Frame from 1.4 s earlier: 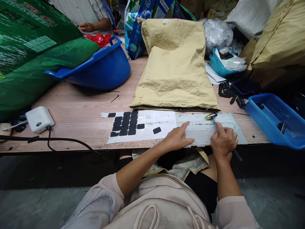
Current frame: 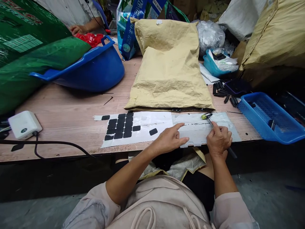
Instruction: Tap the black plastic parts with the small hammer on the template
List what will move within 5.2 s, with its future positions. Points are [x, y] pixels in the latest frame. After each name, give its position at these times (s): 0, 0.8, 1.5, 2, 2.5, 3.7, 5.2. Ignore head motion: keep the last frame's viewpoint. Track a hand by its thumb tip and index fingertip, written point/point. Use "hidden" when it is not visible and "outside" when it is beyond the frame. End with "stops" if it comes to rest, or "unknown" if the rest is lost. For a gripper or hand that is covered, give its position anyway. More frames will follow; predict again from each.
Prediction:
small hammer with yellow-green tip: [216, 131] [216, 131] [217, 131] [217, 130] [212, 137] [198, 141] [221, 131]
black plastic part: hidden hidden hidden [168, 113] [182, 130] [183, 130] hidden
left hand: [188, 138]/[184, 123] [176, 120]/[173, 115] [167, 103]/[166, 105] [166, 116]/[166, 115] [180, 134]/[180, 130] [180, 134]/[181, 132] [178, 109]/[175, 113]
right hand: [214, 129]/[212, 123] [214, 129]/[212, 123] [214, 129]/[212, 123] [214, 129]/[212, 122] [211, 136]/[209, 127] [199, 143]/[194, 134] [218, 127]/[217, 121]

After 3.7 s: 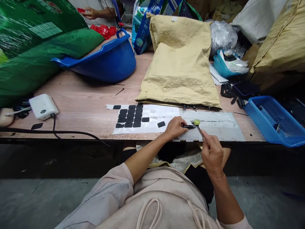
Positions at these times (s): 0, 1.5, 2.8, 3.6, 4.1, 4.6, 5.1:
small hammer with yellow-green tip: [204, 137] [225, 131] [201, 135] [201, 134] [227, 128] [222, 126] [222, 126]
black plastic part: hidden hidden [185, 124] [185, 125] [185, 124] [183, 159] hidden
left hand: [185, 130]/[187, 128] [184, 106]/[181, 110] [185, 127]/[185, 124] [185, 127]/[185, 125] [185, 127]/[184, 125] [182, 160]/[183, 158] [189, 129]/[188, 128]
right hand: [205, 139]/[200, 130] [223, 127]/[221, 121] [202, 134]/[197, 126] [203, 134]/[197, 126] [224, 125]/[222, 119] [220, 122]/[219, 117] [219, 123]/[219, 117]

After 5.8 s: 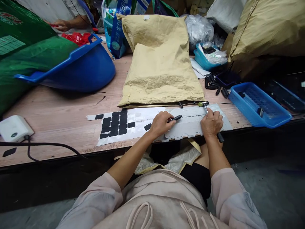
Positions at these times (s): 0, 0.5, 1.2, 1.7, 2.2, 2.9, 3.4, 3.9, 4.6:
small hammer with yellow-green tip: [210, 117] [210, 117] [211, 117] [194, 130] [190, 133] [210, 122] stops
black plastic part: [175, 118] [175, 124] [176, 124] [175, 122] [175, 123] [176, 123] [176, 157] hidden hidden
black plastic part: [181, 105] [181, 105] [181, 105] [181, 105] [181, 105] [181, 105] [181, 105] [181, 105] [179, 112]
left hand: [174, 121]/[174, 120] [176, 126]/[175, 123] [176, 127]/[175, 124] [176, 125]/[175, 123] [176, 125]/[176, 123] [176, 126]/[175, 124] [174, 159]/[176, 158] [184, 121]/[182, 122] [178, 115]/[176, 115]
right hand: [208, 114]/[207, 109] [209, 114]/[208, 109] [209, 114]/[208, 109] [193, 129]/[189, 122] [190, 133]/[184, 126] [207, 119]/[203, 114] [205, 119]/[203, 112] stops

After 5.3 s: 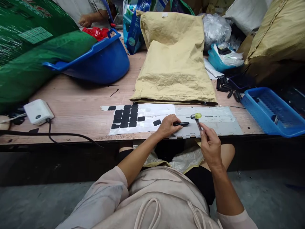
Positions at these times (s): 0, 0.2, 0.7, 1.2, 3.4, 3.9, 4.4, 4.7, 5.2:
small hammer with yellow-green tip: [202, 132] [196, 133] [198, 134] [214, 122] stops
right hand: [202, 131]/[199, 122] [195, 135]/[190, 125] [198, 133]/[194, 125] [210, 119]/[206, 114] [208, 118]/[209, 114] stops

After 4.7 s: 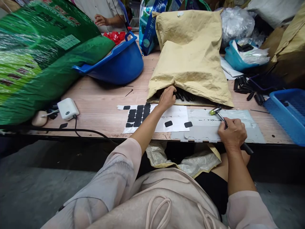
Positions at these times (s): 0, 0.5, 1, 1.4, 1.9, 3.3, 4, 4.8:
small hammer with yellow-green tip: [228, 126] [228, 126] [228, 125] [228, 125] [228, 125] [208, 138] [221, 132] [231, 127]
black plastic part: hidden hidden [172, 106] [172, 109] [171, 115] [193, 125] [194, 125] [199, 143]
left hand: [173, 96]/[177, 91] [178, 100]/[179, 96] [176, 111]/[176, 100] [171, 109]/[173, 109] [172, 117]/[172, 112] [193, 128]/[192, 125] [191, 128]/[192, 125] [195, 145]/[196, 144]
right hand: [223, 122]/[223, 119] [223, 122]/[223, 119] [223, 122]/[223, 119] [223, 122]/[223, 118] [223, 122]/[223, 119] [207, 138]/[202, 127] [219, 131]/[217, 122] [225, 122]/[224, 116]

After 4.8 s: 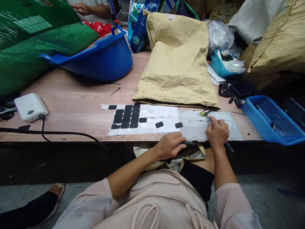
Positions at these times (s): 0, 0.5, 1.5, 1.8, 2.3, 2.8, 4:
small hammer with yellow-green tip: [216, 127] [215, 127] [215, 128] [215, 127] [215, 128] [197, 137] [214, 127]
black plastic part: hidden hidden [154, 103] [182, 125] stops
left hand: [185, 145]/[186, 144] [185, 161]/[190, 153] [155, 107]/[153, 109] [179, 129]/[177, 129] [182, 128]/[182, 126] stops
right hand: [211, 123]/[210, 117] [211, 123]/[210, 117] [210, 122]/[210, 117] [210, 122]/[210, 117] [211, 123]/[210, 118] [196, 136]/[192, 126] [209, 122]/[208, 118]

